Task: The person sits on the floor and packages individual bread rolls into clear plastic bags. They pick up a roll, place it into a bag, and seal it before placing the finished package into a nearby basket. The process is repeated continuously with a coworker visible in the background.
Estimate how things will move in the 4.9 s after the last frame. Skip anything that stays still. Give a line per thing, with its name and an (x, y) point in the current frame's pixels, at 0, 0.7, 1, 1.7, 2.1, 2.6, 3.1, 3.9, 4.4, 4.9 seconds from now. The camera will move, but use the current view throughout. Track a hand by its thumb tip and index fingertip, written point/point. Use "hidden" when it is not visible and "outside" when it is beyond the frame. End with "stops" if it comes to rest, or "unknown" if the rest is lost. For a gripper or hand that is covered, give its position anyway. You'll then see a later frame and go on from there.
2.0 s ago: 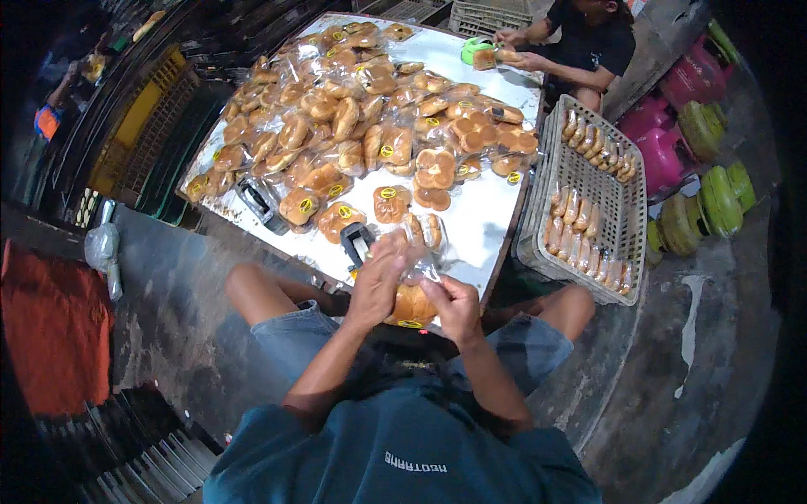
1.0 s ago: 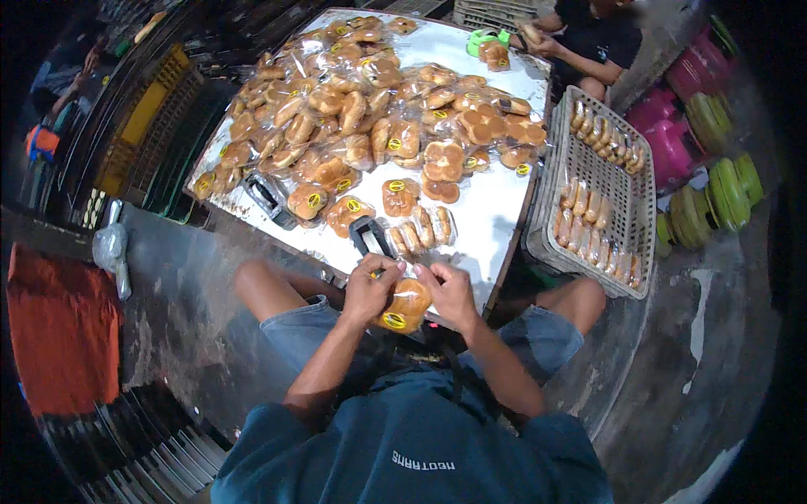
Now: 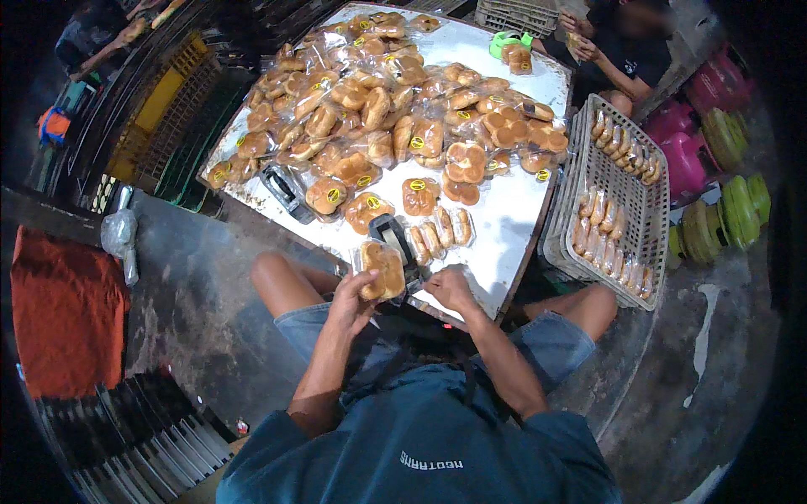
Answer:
bagged bread roll: (382, 270) (436, 265) (450, 270) (461, 263) (477, 221) (478, 225) stops
bagged bread roll: (464, 161) (464, 161) (464, 161) (464, 161) (455, 161) (473, 238) (452, 288) (449, 306) (429, 308) (405, 287)
left hand: (373, 275)/(378, 262) (442, 281)/(442, 256) (449, 282)/(450, 252) (437, 240)/(453, 245) (459, 163)/(444, 169) (453, 223)/(464, 219) (444, 241)/(456, 249) (454, 282)/(443, 288) (430, 271)/(427, 282) (394, 287)/(403, 278)
right hand: (423, 287)/(431, 288) (455, 264)/(454, 266) (446, 263)/(454, 272) (456, 264)/(458, 233) (468, 232)/(485, 218) (505, 222)/(497, 219) (489, 258)/(511, 237) (466, 268)/(468, 263) (441, 284)/(452, 296) (399, 297)/(414, 271)

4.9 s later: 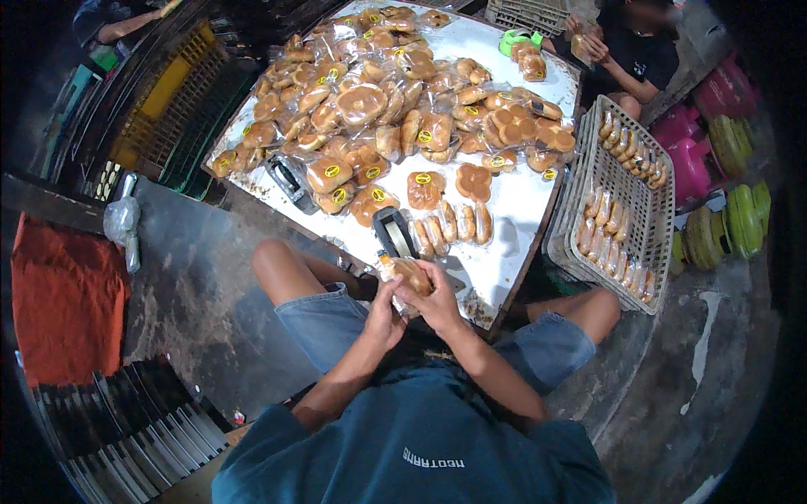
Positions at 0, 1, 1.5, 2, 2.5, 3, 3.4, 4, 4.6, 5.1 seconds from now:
bagged bread roll: (407, 280) (426, 283) (496, 222) stops
bagged bread roll: (474, 181) (474, 181) (475, 183) (503, 197) (458, 277) (446, 289) (441, 298) (429, 307) (407, 295) (399, 271)
left hand: (396, 279)/(405, 271) (436, 288)/(437, 269) (470, 182)/(446, 177) (500, 210)/(485, 177) (443, 228)/(452, 230) (436, 251)/(452, 249) (453, 276)/(449, 270) (433, 269)/(431, 279) (393, 280)/(399, 273) (407, 272)/(404, 250)
right hand: (400, 289)/(416, 264) (435, 282)/(450, 265) (486, 232)/(506, 217) (484, 217)/(513, 196) (481, 245)/(472, 249) (452, 275)/(454, 252) (484, 252)/(481, 226) (443, 279)/(449, 287) (411, 266)/(418, 271) (434, 280)/(444, 284)

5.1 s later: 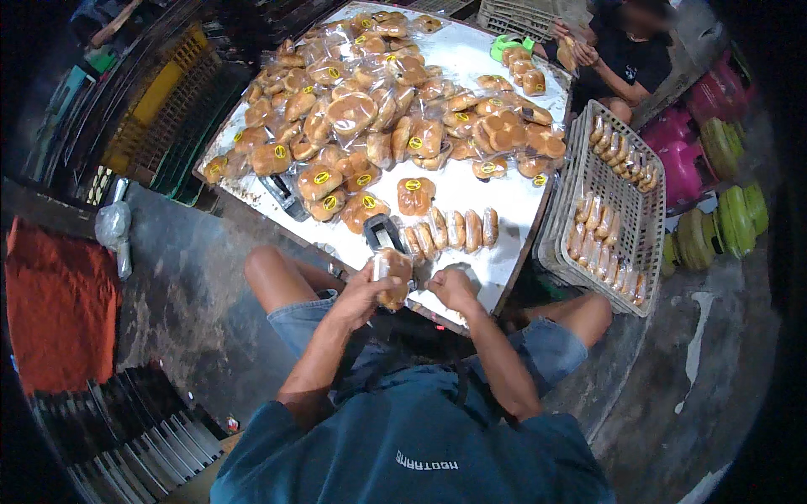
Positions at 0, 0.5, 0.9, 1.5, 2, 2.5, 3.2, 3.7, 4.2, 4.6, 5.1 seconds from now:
bagged bread roll: (473, 231) (473, 231) (473, 231) (513, 201) (638, 225) (619, 234) stops
bagged bread roll: (489, 227) (489, 227) (507, 218) (534, 203) (651, 229) (628, 240) stops
bagged bread roll: (391, 277) (434, 298) (505, 220) (545, 204) (664, 233) (640, 249) stops
bagged bread roll: (455, 228) (455, 228) (455, 228) (498, 198) (629, 219) (612, 228) stops
bagged bread roll: (439, 228) (439, 228) (439, 228) (483, 194) (618, 216) (603, 222) stops
bagged bread roll: (364, 209) (364, 209) (364, 209) (364, 209) (364, 209) (364, 209) (364, 209) (365, 208) (434, 223) (449, 312) (445, 307)
left hand: (398, 278)/(395, 256) (426, 273)/(439, 278) (442, 221)/(438, 221) (501, 209)/(480, 185) (636, 226)/(622, 215) (520, 240)/(517, 237) (420, 263)/(419, 258) (355, 214)/(353, 219) (427, 243)/(404, 206) (449, 304)/(456, 291) (452, 294)/(458, 277)
right hand: (426, 285)/(436, 289) (436, 299)/(441, 271) (492, 231)/(511, 210) (510, 216)/(558, 194) (644, 238)/(667, 235) (627, 210)/(638, 215) (575, 175)/(570, 178) (548, 214)/(549, 201) (433, 245)/(460, 206) (465, 271)/(475, 254) (482, 271)/(477, 268)

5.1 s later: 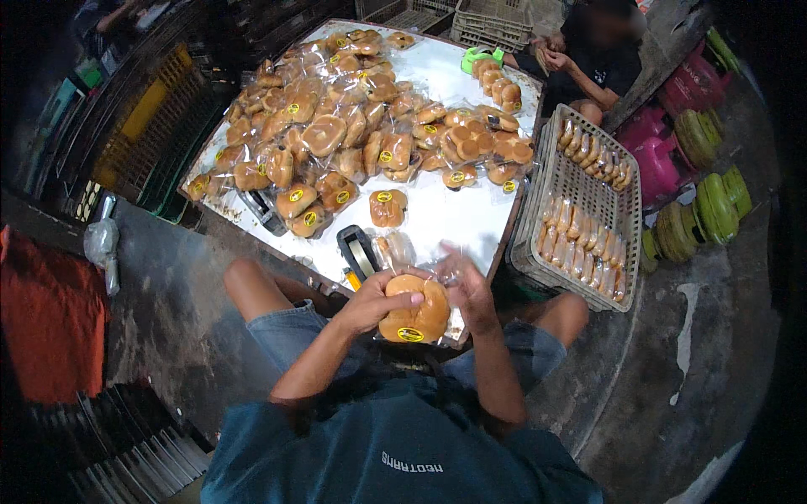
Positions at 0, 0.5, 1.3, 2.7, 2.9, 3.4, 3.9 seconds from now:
bagged bread roll: (414, 310) (406, 307) (404, 314) (359, 283) (374, 284) (425, 225) (412, 241)
left hand: (419, 297)/(426, 281) (402, 261)/(419, 262) (404, 279)/(406, 279) (366, 291)/(363, 269) (387, 301)/(387, 274) (385, 201)/(375, 197) (396, 186)/(379, 173)
right hand: (446, 273)/(442, 271) (422, 286)/(433, 261) (417, 288)/(418, 278) (393, 290)/(402, 294) (383, 294)/(395, 297) (421, 244)/(438, 229) (409, 250)/(434, 229)

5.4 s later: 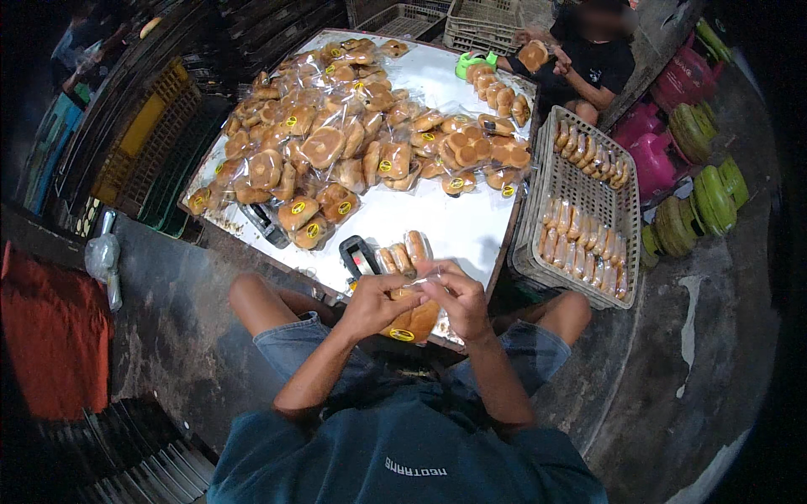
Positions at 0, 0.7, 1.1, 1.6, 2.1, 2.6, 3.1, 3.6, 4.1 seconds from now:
bagged bread roll: (411, 318) (399, 314) (397, 323) (374, 308) (357, 291) (397, 304) (428, 243) stops
bagged bread roll: (338, 202) (338, 202) (338, 202) (338, 202) (338, 202) (338, 202) (342, 180) (408, 291) (404, 312)
left hand: (424, 299)/(417, 285) (399, 293)/(399, 299) (392, 291)/(392, 297) (365, 301)/(371, 290) (354, 291)/(360, 280) (390, 283)/(403, 281) (339, 175)/(332, 185) (397, 262)/(404, 261) (390, 269)/(403, 270)
right hand: (428, 287)/(421, 272) (411, 297)/(413, 278) (407, 299)/(416, 305) (382, 297)/(388, 294) (400, 302)/(411, 305) (402, 294)/(417, 276) (421, 258)/(435, 243) (414, 275)/(417, 261) (421, 283)/(433, 259)

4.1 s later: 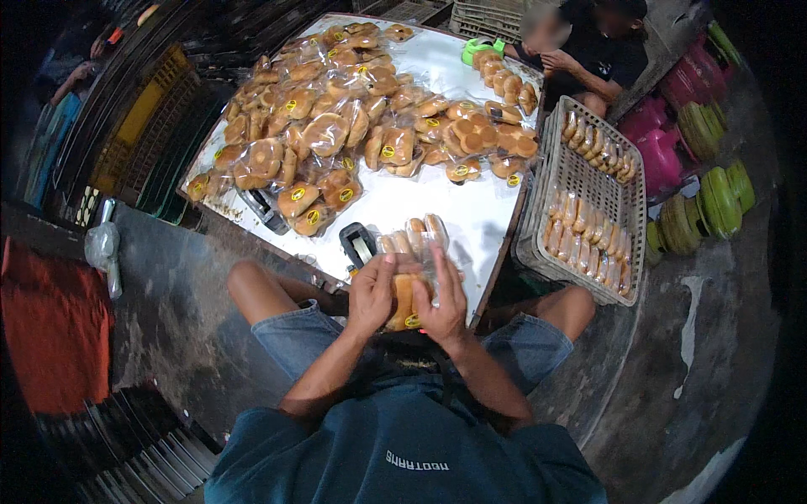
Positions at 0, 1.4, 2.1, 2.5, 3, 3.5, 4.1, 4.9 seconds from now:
bagged bread roll: (405, 302) (380, 311) (343, 273) (384, 272) (459, 211) (455, 217) (450, 226) (450, 226)
bagged bread roll: (396, 145) (396, 145) (396, 145) (396, 145) (396, 145) (435, 220) (415, 293) (405, 316)
left hand: (392, 258)/(405, 259) (377, 290)/(371, 280) (334, 269)/(343, 260) (394, 292)/(395, 264) (389, 161)/(373, 154) (433, 227)/(427, 218) (401, 250)/(411, 258) (417, 287)/(412, 286)
right hand: (423, 273)/(436, 249) (391, 307)/(391, 291) (389, 296)/(399, 297) (390, 282)/(409, 281) (448, 228)/(468, 211) (428, 232)/(447, 209) (442, 259)/(454, 242) (427, 274)/(425, 263)

